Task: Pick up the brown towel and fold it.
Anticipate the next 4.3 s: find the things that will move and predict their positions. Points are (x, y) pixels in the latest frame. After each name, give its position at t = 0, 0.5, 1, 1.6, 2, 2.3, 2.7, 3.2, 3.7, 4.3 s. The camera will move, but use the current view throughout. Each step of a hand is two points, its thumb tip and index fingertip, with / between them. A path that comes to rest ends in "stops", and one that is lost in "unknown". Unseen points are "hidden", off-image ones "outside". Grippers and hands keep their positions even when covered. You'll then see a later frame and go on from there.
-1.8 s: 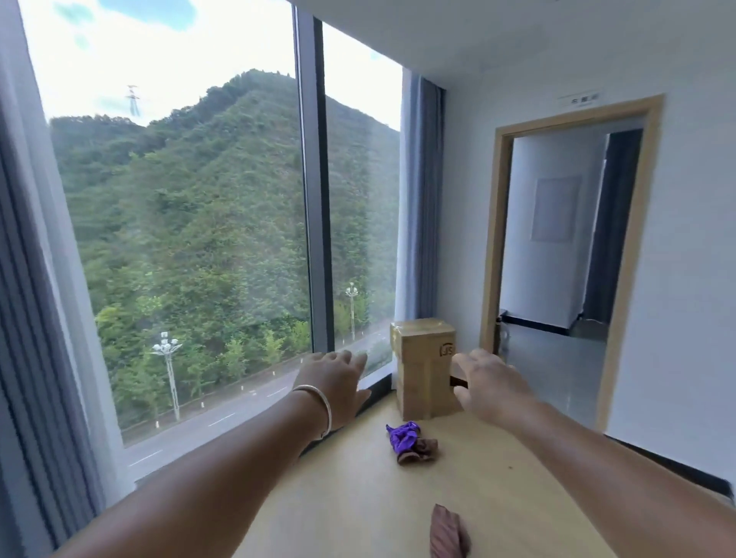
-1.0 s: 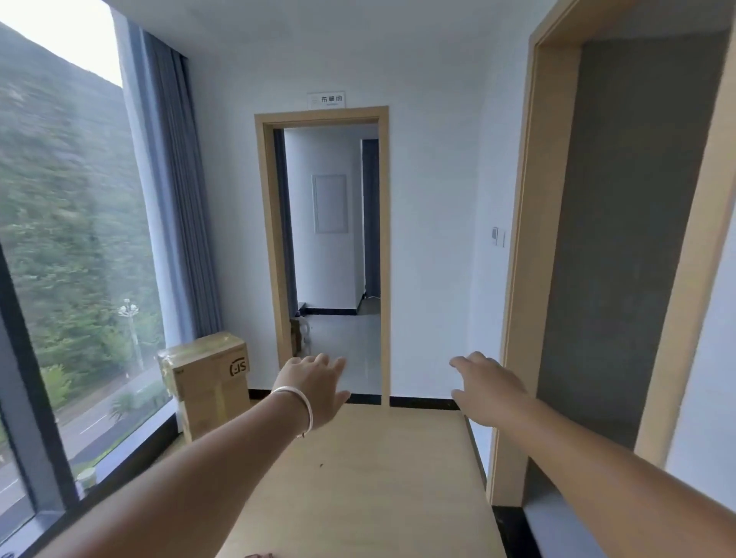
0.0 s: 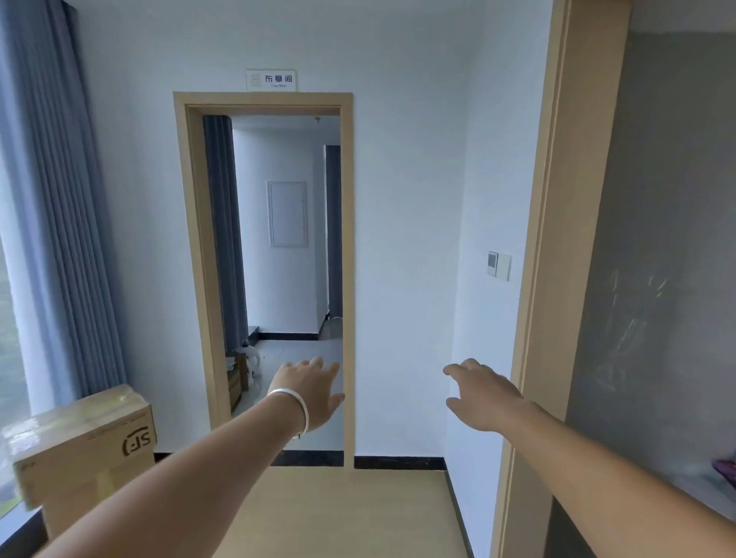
left hand: (344, 391)/(337, 363) (369, 337)/(360, 323) (370, 299)/(366, 286) (331, 297)/(326, 284) (282, 300)/(270, 289) (238, 312)/(221, 302) (161, 326)/(135, 316) (68, 395)/(27, 397) (82, 510)/(45, 542) outside
right hand: (450, 392)/(445, 363) (445, 334)/(440, 318) (417, 305)/(415, 294) (364, 296)/(361, 290) (311, 293)/(304, 288) (267, 303)/(257, 296) (195, 316)/(180, 309) (109, 365)/(83, 361) (57, 469)/(18, 489) outside

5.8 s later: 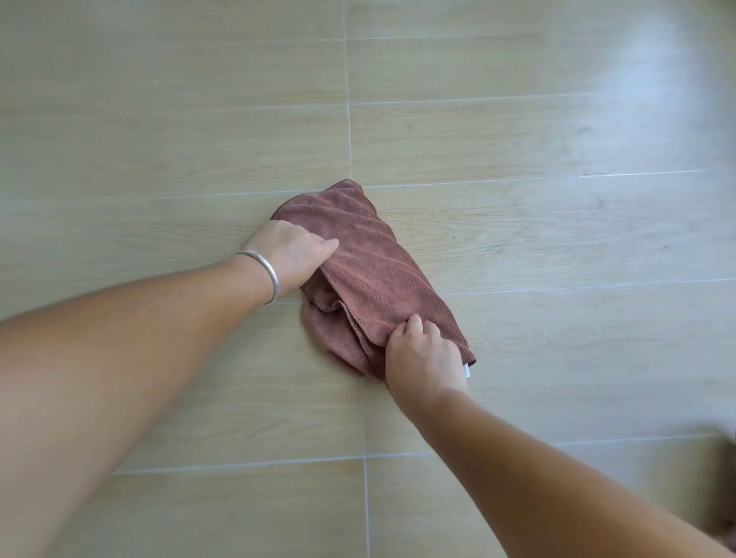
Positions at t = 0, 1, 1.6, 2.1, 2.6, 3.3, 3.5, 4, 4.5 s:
brown towel: (368, 280) hidden hidden hidden hidden outside (360, 511) (368, 461) (354, 335)

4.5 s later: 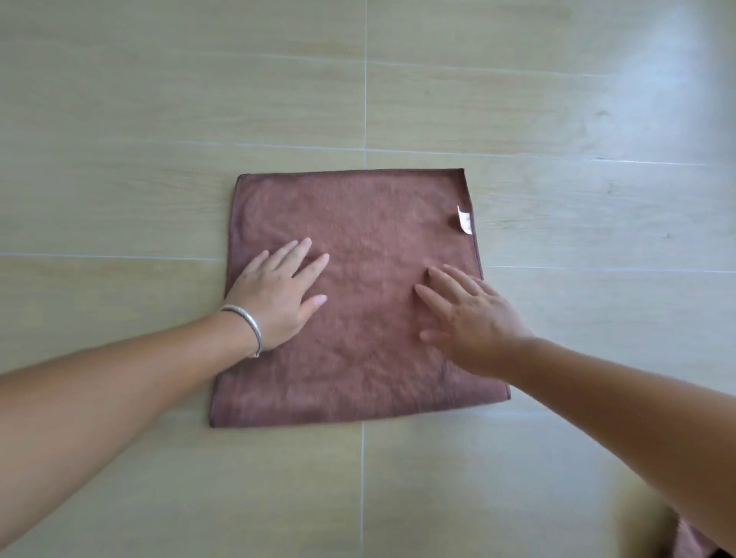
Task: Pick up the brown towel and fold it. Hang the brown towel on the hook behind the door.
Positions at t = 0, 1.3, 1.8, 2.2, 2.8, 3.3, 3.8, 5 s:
brown towel: (357, 299) outside hidden hidden hidden hidden hidden hidden
left hand: (321, 295)/(321, 254) outside unknown
right hand: (418, 331)/(417, 281) outside/(688, 302) unknown

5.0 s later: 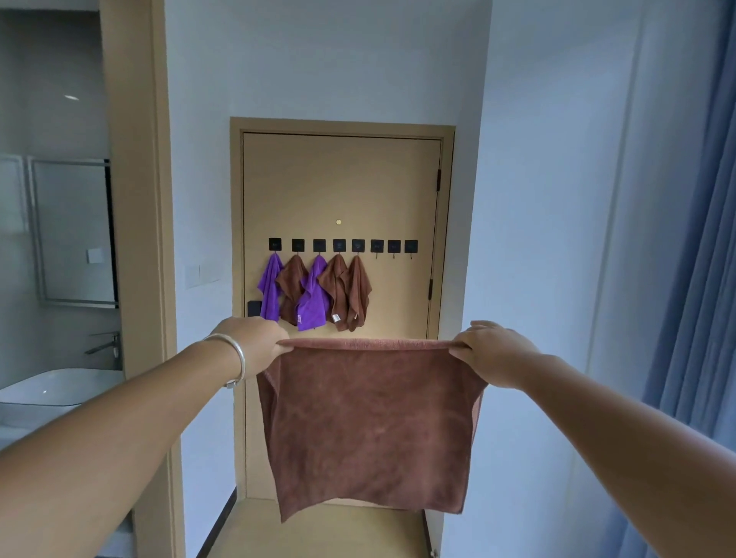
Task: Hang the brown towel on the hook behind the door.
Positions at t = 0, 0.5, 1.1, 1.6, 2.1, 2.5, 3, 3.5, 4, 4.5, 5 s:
brown towel: (370, 423) (372, 372) (366, 331) (347, 315) (352, 308) (368, 297) (375, 281) (374, 280) (378, 288) stops
left hand: (294, 333)/(277, 349) (320, 307)/(309, 316) (326, 290)/(316, 299) (319, 274)/(314, 280) (327, 274)/(323, 280) (340, 267)/(341, 272) (349, 259)/(361, 257) (363, 262)/(365, 260) (370, 284)/(368, 276) (396, 259)/(396, 255) (416, 272)/(422, 259)
right hand: (451, 342)/(452, 350) (422, 308)/(423, 316) (404, 290)/(406, 295) (386, 279)/(389, 284) (387, 277)/(390, 282) (397, 267)/(396, 271) (400, 255)/(389, 257) (387, 260)/(385, 257) (383, 274)/(382, 273) (411, 272)/(415, 273) (431, 274)/(438, 265)

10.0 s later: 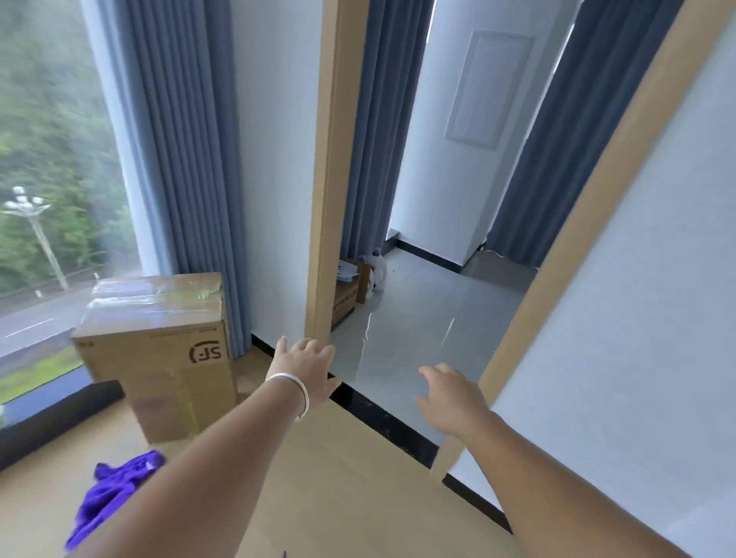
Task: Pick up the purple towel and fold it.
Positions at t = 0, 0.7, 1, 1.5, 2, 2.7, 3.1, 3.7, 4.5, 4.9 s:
purple towel: (113, 489) (113, 489) (113, 489) (113, 489) (113, 489) (113, 489) (108, 495) (88, 478) outside outside
left hand: (339, 372)/(331, 347) (112, 341)/(84, 329) (53, 390)/(23, 387) (54, 453)/(35, 456) (98, 511)/(78, 514) (114, 510)/(113, 513) (124, 514)/(105, 511) (75, 500)/(83, 486) outside outside
right hand: (419, 392)/(421, 371) (185, 316)/(178, 304) (133, 352)/(124, 344) (114, 409)/(109, 403) (131, 478)/(121, 474) (132, 502)/(116, 497) (136, 496)/(121, 494) (110, 484)/(93, 483) outside outside

